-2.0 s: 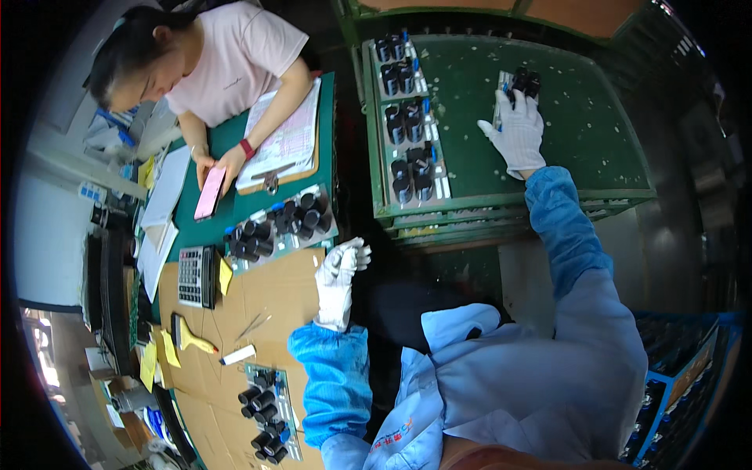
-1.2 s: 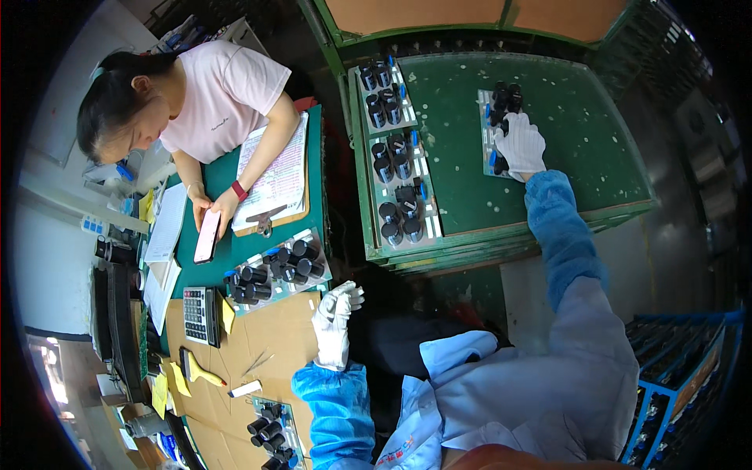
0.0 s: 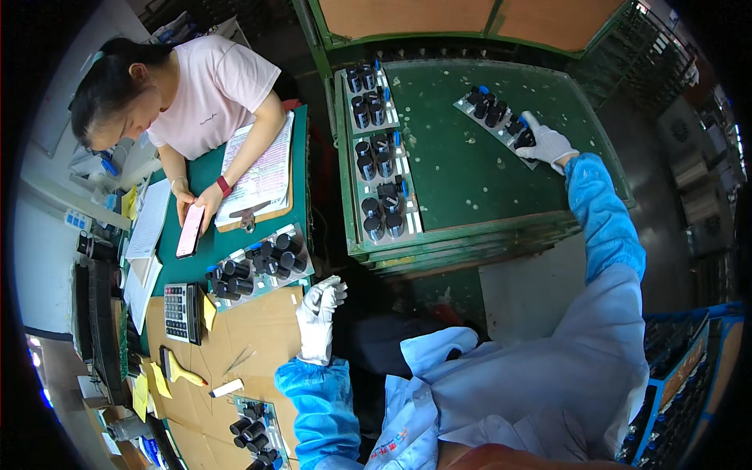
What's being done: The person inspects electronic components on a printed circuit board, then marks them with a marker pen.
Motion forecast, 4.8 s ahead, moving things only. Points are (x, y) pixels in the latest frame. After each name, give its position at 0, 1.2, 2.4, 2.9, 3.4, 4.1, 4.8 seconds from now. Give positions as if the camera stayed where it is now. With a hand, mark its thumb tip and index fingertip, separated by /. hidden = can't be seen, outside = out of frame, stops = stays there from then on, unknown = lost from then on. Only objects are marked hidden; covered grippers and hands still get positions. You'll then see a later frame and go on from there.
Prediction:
circuit board with black capacitors: (502, 125) (416, 89) hidden hidden hidden hidden hidden
circuit board with black capacitors: (257, 438) (257, 438) (257, 438) (264, 450) (275, 445) (314, 460) (313, 460)
dark metal tweezers: (239, 361) (239, 361) (239, 361) (239, 361) (239, 361) (239, 361) (225, 349)
left hand: (330, 289)/(336, 279) (341, 292)/(345, 280) (361, 342)/(355, 330) outside/(328, 465) outside stops
right hand: (523, 151)/(529, 121) (407, 100)/(420, 92) (216, 278)/(198, 274) (258, 444)/(236, 439) (261, 438)/(247, 437) (240, 329)/(218, 321) (226, 316)/(219, 321)

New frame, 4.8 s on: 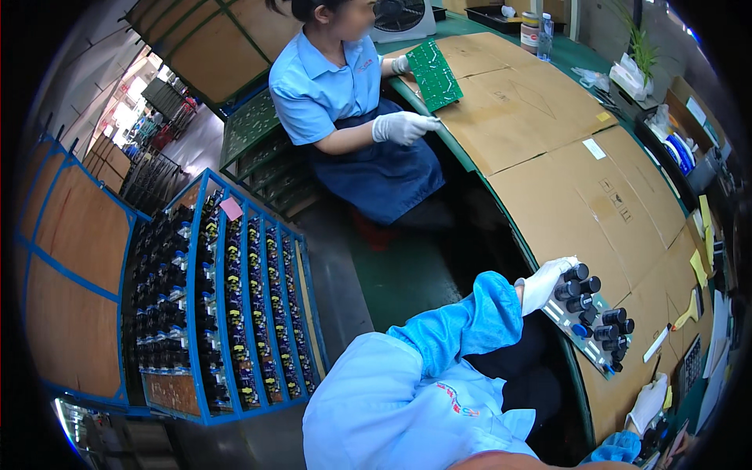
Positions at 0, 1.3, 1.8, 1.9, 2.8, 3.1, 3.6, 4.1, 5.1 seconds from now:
circuit board with black capacitors: (585, 320) (641, 295) stops
dark metal tweezers: (656, 371) (684, 340) (685, 331) (683, 332) (684, 333) (683, 332) (681, 331) (684, 337) (682, 337)
left hand: (573, 260)/(581, 267) (629, 226)/(632, 228) (637, 227)/(639, 234) (636, 229)/(640, 240) (643, 221)/(648, 250) (644, 222)/(647, 251) (641, 223)/(644, 249) stops
right hand: (653, 386)/(658, 376) (676, 335)/(674, 327) (674, 336)/(662, 336) (673, 335)/(661, 337) (676, 336)/(665, 333) (676, 336)/(665, 333) (674, 334)/(664, 334) stops

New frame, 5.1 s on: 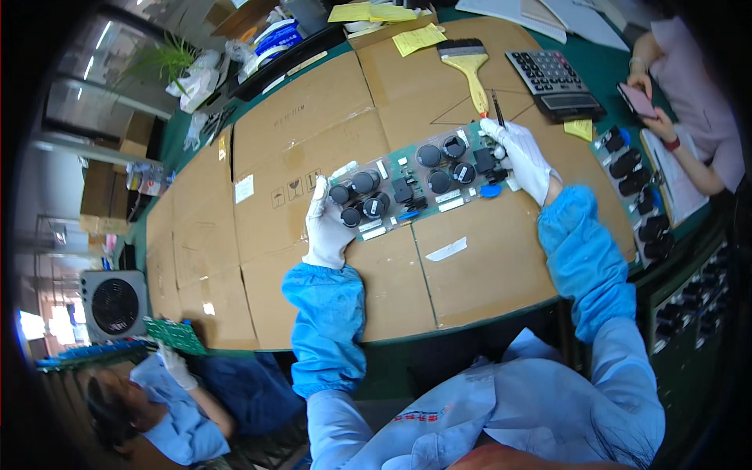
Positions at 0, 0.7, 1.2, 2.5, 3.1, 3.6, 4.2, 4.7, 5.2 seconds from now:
dark metal tweezers: (501, 119) (502, 119) (511, 121) stops
right hand: (486, 122)/(486, 140) (486, 123)/(486, 139) (500, 120)/(492, 135) (496, 143)/(478, 134) (496, 138)/(475, 129) stops

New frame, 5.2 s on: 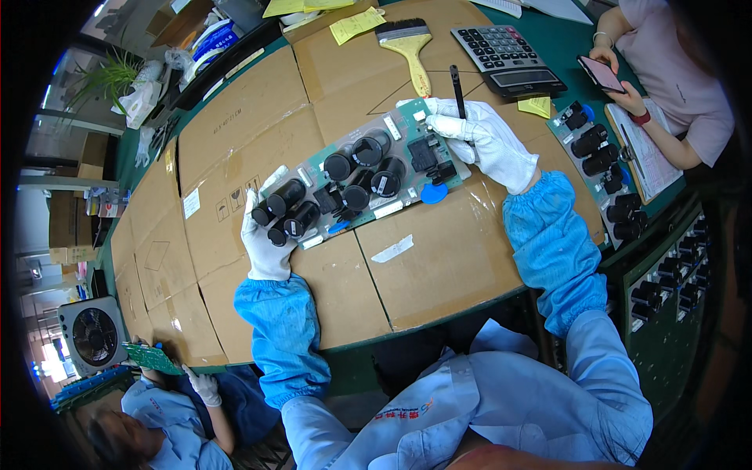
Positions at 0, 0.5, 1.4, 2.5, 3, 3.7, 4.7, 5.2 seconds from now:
dark metal tweezers: (461, 102) (459, 102) (442, 111) (444, 114) (448, 120) (447, 120) (452, 113) (454, 111)
left hand: (247, 191)/(285, 171) (247, 192)/(284, 171) (292, 212)/(292, 200) (286, 216)/(288, 196) (295, 226)/(287, 197) (276, 212)/(286, 196) (279, 214)/(287, 197) (273, 205)/(287, 194)

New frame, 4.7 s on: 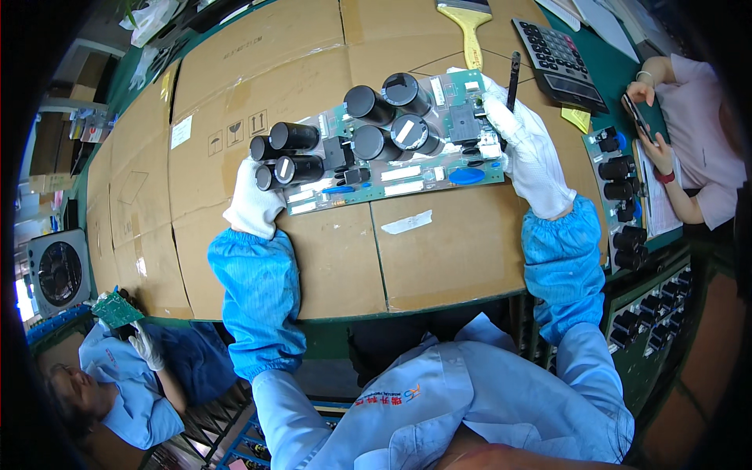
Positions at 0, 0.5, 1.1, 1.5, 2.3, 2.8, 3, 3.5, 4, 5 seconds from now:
circuit board with black capacitors: (378, 143) (380, 143) (379, 144) (379, 145) (376, 145) (381, 140) (383, 138) (372, 173) (371, 189) (372, 171)
dark metal tweezers: (511, 96) (511, 95) (509, 91) (505, 91) (505, 90) (517, 87) (526, 94) (554, 118) (560, 131) (546, 120)
left hand: (278, 158)/(291, 141) (274, 148)/(292, 138) (286, 156)/(291, 134) (271, 139)/(291, 129) (273, 133)/(297, 120) (269, 130)/(304, 116) (268, 144)/(295, 124) (235, 194)/(272, 160) (245, 248)/(276, 189) (256, 196)/(265, 163)
right hand: (492, 100)/(468, 87) (494, 100)/(472, 85) (492, 101)/(472, 85) (492, 100)/(466, 86) (491, 99)/(465, 84) (500, 93)/(481, 76) (507, 97)/(492, 77) (532, 95)/(513, 63) (535, 104)/(516, 60) (522, 102)/(506, 69)

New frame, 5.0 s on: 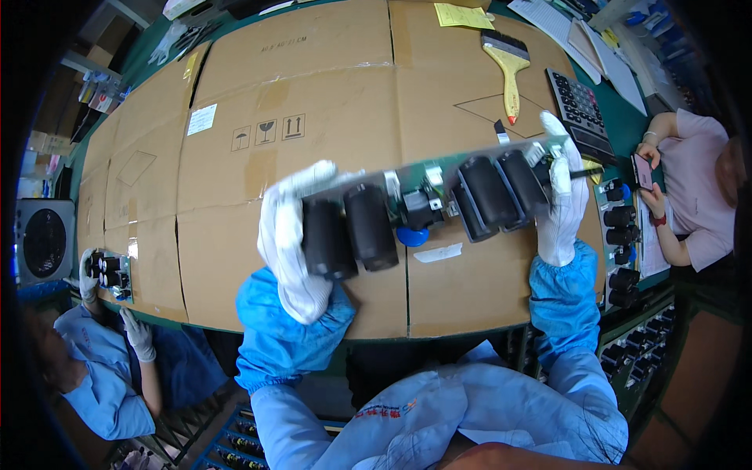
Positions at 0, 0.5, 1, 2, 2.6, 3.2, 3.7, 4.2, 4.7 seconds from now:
circuit board with black capacitors: (430, 200) (424, 185) (424, 187) (435, 187) (435, 183) (435, 183) (425, 181) (418, 178) (413, 180)
dark metal tweezers: (578, 174) (553, 156) (546, 150) (550, 148) (565, 150) (569, 155) (564, 159) (552, 162) (553, 165)
left hand: (308, 206)/(320, 171) (330, 178)/(336, 158) (313, 159)/(334, 151) (298, 142)/(359, 142) (292, 151)/(354, 138) (289, 155)/(343, 141) (277, 150)/(321, 139) (275, 143)/(324, 139) (273, 145)/(314, 141)
right hand: (563, 156)/(549, 122) (541, 148)/(523, 136) (535, 148)/(514, 139) (540, 145)/(518, 135) (553, 142)/(534, 128) (557, 147)/(538, 126) (549, 149)/(527, 130) (534, 157)/(515, 134) (540, 157)/(507, 135)

